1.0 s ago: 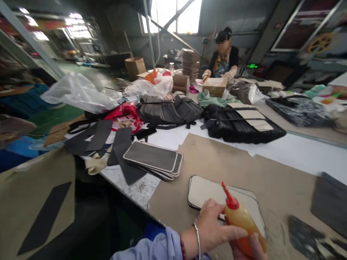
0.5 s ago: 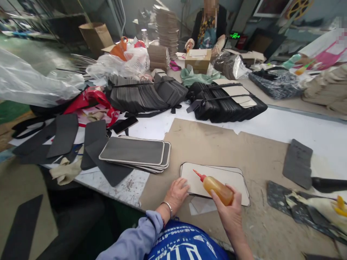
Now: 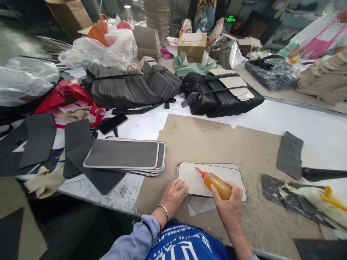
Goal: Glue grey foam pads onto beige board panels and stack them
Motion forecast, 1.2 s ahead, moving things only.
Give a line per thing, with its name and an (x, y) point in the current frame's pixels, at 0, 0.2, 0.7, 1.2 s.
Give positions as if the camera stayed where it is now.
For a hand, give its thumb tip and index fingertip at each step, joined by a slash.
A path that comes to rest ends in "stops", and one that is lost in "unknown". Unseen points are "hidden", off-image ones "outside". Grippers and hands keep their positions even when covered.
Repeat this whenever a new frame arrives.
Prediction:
glue bottle with red nozzle: (217, 186) (236, 190) (233, 188) (204, 200)
right hand: (213, 186)/(225, 183) (231, 191)/(245, 190) (230, 189)/(242, 186) (207, 202)/(215, 196)

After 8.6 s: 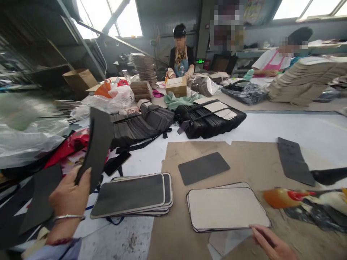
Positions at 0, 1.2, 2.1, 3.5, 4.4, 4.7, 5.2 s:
grey foam pad: hidden (204, 161) (202, 164) (228, 207) (228, 207) (226, 208) (225, 208)
bunch of grey foam pads: (98, 148) (206, 164) stops
left hand: (91, 169)/(82, 166) (195, 180)/(196, 174) (202, 165)/(202, 168) (197, 204)/(197, 214) stops
right hand: (253, 232)/(251, 229) (222, 170)/(219, 172) (226, 175)/(221, 174) (253, 195)/(259, 204) (249, 194)/(256, 203) (249, 195)/(254, 201) (248, 194)/(254, 200)

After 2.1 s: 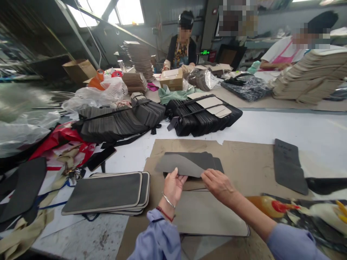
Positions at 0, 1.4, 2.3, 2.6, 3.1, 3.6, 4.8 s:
grey foam pad: (182, 165) (205, 212) (205, 212) (203, 213) (203, 213) (203, 212) (203, 210)
left hand: (179, 166)/(180, 170) (171, 207)/(170, 218) (170, 207)/(169, 217) (171, 208)/(169, 216) (171, 209)/(169, 217) (171, 208)/(169, 216) (179, 211)/(173, 196)
right hand: (206, 179)/(202, 177) (233, 202)/(240, 211) (230, 200)/(238, 210) (231, 200)/(237, 207) (231, 200)/(237, 206) (206, 209)/(207, 192) (227, 203)/(226, 189)

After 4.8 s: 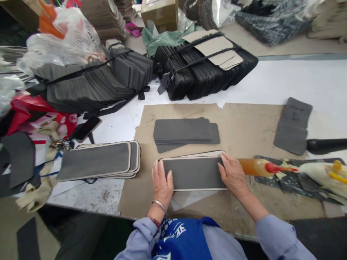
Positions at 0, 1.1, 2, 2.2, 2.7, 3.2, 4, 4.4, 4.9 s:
glue bottle with red nozzle: (257, 168) (257, 168) (257, 168) (257, 168) (257, 168) (257, 168) (240, 189) (209, 193) (197, 183)
beige board panel: (194, 173) (183, 181) (146, 176) (98, 166) (96, 163) stops
grey foam pad: (194, 173) (183, 179) (149, 175) (102, 165) (97, 162) stops
left hand: (170, 174)/(165, 162) (153, 181)/(154, 183) (90, 187)/(99, 185) (44, 173)/(56, 171) (57, 165)/(56, 165) (161, 193)/(154, 176) (168, 190)/(173, 180) (164, 191)/(170, 185) (166, 194)/(168, 187)
right hand: (219, 166)/(220, 154) (216, 182)/(217, 189) (177, 180)/(187, 186) (120, 167)/(135, 170) (129, 167)/(134, 176) (246, 187)/(249, 185) (250, 206)/(238, 183) (206, 211)/(212, 189) (185, 195)/(200, 179)

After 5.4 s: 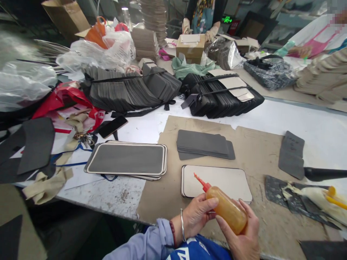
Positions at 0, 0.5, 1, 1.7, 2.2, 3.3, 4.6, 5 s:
glue bottle with red nozzle: (225, 209) (219, 197) (226, 194) (240, 210) (243, 222) (276, 216) (286, 210) (300, 232)
grey foam pad: (201, 142) (201, 142) (201, 142) (201, 142) (201, 142) (201, 142) (215, 121) (220, 183)
left hand: (217, 202)/(223, 198) (192, 195)/(191, 185) (187, 195)/(190, 187) (185, 194)/(188, 187) (185, 194)/(187, 187) (188, 196)/(189, 189) (205, 134)/(203, 135) (220, 198)/(217, 197)
right hand: (220, 216)/(240, 201) (214, 199)/(228, 191) (227, 198)/(231, 188) (240, 213)/(248, 205) (241, 226)/(252, 220) (275, 217)/(293, 214) (313, 212)/(288, 199) (336, 242)/(306, 223)

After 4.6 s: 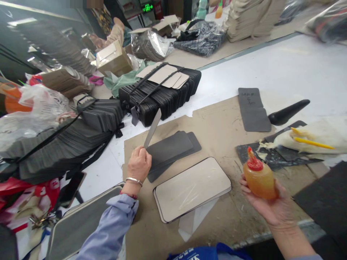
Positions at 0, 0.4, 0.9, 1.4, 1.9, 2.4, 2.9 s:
glue bottle with red nozzle: (259, 179) (283, 202) (271, 197) (267, 188) (264, 183) (257, 178) (246, 170)
grey foam pad: (152, 130) (192, 187) stops
left hand: (146, 152)/(148, 153) (196, 205)/(194, 205) (195, 204)/(195, 201) (199, 210)/(198, 202) (203, 205)/(204, 186) (203, 208)/(204, 187) (156, 216)/(159, 208)
right hand: (273, 178)/(254, 170) (303, 204)/(276, 189) (288, 199)/(265, 186) (284, 191)/(257, 179) (278, 184)/(253, 175) (271, 179)/(247, 169) (256, 169)/(242, 163)

